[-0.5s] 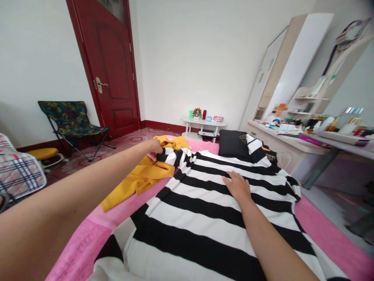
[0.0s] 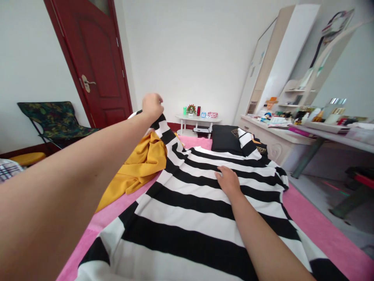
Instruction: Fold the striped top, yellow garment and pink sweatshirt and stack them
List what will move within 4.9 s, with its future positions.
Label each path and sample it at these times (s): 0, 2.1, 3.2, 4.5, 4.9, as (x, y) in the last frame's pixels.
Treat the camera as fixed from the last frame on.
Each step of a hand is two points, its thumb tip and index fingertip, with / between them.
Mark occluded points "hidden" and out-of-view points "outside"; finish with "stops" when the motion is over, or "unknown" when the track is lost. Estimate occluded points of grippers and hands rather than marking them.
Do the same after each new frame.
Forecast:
black-and-white striped top: hidden (219, 201) (226, 193) (221, 185) (222, 186)
right hand: (217, 172)/(217, 168) (225, 163)/(226, 159) (231, 153)/(232, 154) unknown

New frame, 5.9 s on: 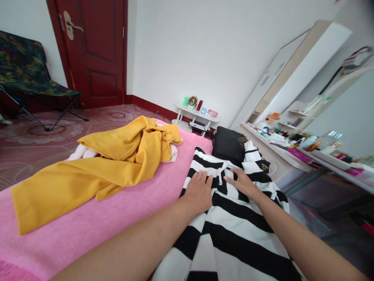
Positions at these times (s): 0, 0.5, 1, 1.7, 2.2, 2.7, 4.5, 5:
black-and-white striped top: (228, 211) (225, 225) (237, 239) (258, 274) (253, 261) (237, 222) (219, 213) (223, 221)
left hand: (210, 192)/(212, 176) (211, 190)/(213, 178) (214, 210)/(213, 192) outside (220, 280)/(232, 279) (205, 172)/(203, 164) (199, 173)/(201, 166) (209, 182)/(205, 170)
right hand: (227, 175)/(230, 170) (242, 187)/(238, 175) outside/(208, 267) outside outside (249, 243)/(236, 243) (247, 169)/(253, 167) (294, 136)/(295, 132)

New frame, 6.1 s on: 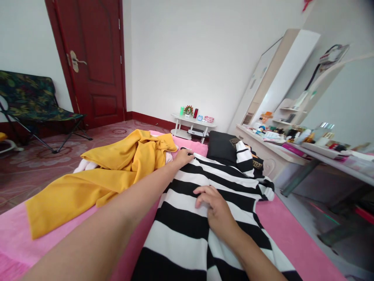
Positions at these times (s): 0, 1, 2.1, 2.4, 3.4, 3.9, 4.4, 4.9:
black-and-white striped top: (207, 211) (212, 198) (214, 213) (215, 211) (220, 203) (219, 213) (217, 224) (215, 237)
left hand: (193, 156)/(194, 152) (182, 149)/(184, 146) (167, 215)/(180, 203) (167, 251)/(170, 259) (212, 197)/(213, 187) (215, 196)/(214, 185) (216, 196)/(217, 188) (211, 196)/(220, 193)
right hand: (212, 215)/(197, 210) (195, 228)/(186, 218) (194, 272)/(179, 259) (204, 267)/(186, 260) (202, 209)/(192, 206) unknown

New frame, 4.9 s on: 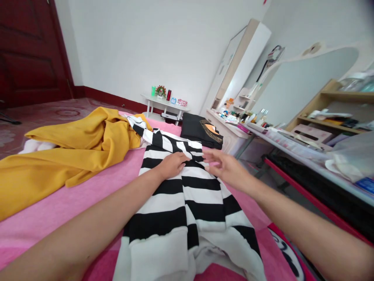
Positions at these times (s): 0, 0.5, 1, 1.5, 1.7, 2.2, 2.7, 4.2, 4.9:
black-and-white striped top: (187, 191) (185, 186) (181, 181) (170, 179) (170, 179) (169, 176) (171, 174) (175, 174) (176, 174)
left hand: (184, 164)/(190, 161) (180, 158)/(184, 147) (182, 138)/(186, 139) (169, 138)/(174, 140) (162, 146)/(165, 148) (160, 150)/(163, 151) (174, 143)/(173, 145) (179, 149)/(182, 153) (178, 150)/(182, 151)
right hand: (207, 166)/(203, 151) (236, 215)/(227, 205) (227, 203)/(220, 189) (186, 223)/(181, 204) (192, 182)/(191, 192) (195, 139)/(193, 136) (183, 146)/(183, 148) (192, 144)/(190, 143) (194, 144)/(193, 147)

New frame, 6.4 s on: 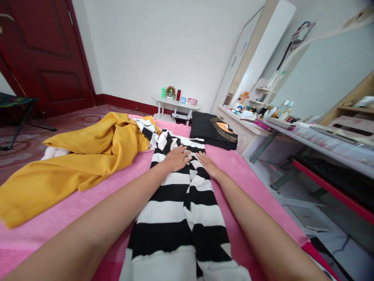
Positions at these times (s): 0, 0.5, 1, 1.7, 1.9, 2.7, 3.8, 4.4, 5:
black-and-white striped top: (180, 189) (178, 188) (179, 192) (178, 192) (178, 192) (180, 193) (173, 190) (175, 181) (176, 182)
left hand: (191, 158)/(190, 152) (191, 168)/(192, 169) (185, 157)/(191, 155) (188, 155)/(190, 157) (196, 157)/(196, 155) (198, 159)/(193, 149) (167, 176)/(170, 176) (142, 127)/(143, 126) (146, 93)/(141, 90)
right hand: (198, 160)/(196, 154) (199, 175)/(197, 174) (188, 188)/(190, 192) (177, 197)/(177, 188) (179, 196)/(177, 187) (205, 190)/(210, 198) (176, 170)/(179, 160) (180, 170)/(180, 160) (182, 168)/(181, 160)

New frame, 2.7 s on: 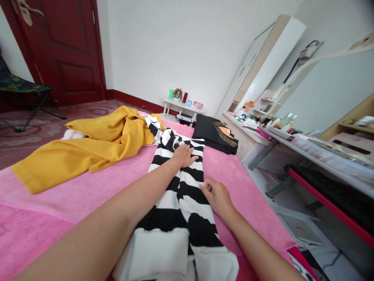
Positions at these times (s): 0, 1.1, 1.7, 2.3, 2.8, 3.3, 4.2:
black-and-white striped top: (178, 187) (173, 181) (174, 177) (176, 176) (182, 176) (180, 177) (183, 172)
left hand: (198, 158)/(194, 149) (169, 167)/(172, 169) (149, 123)/(150, 122) (158, 93)/(154, 90) (203, 242)/(209, 226) (181, 147)/(180, 143) (184, 148)/(185, 148)
right hand: (202, 186)/(206, 194) (177, 165)/(180, 157) (181, 166)/(182, 157) (183, 164)/(182, 157) (202, 156)/(199, 152) (196, 165)/(192, 159) (203, 141)/(204, 142)

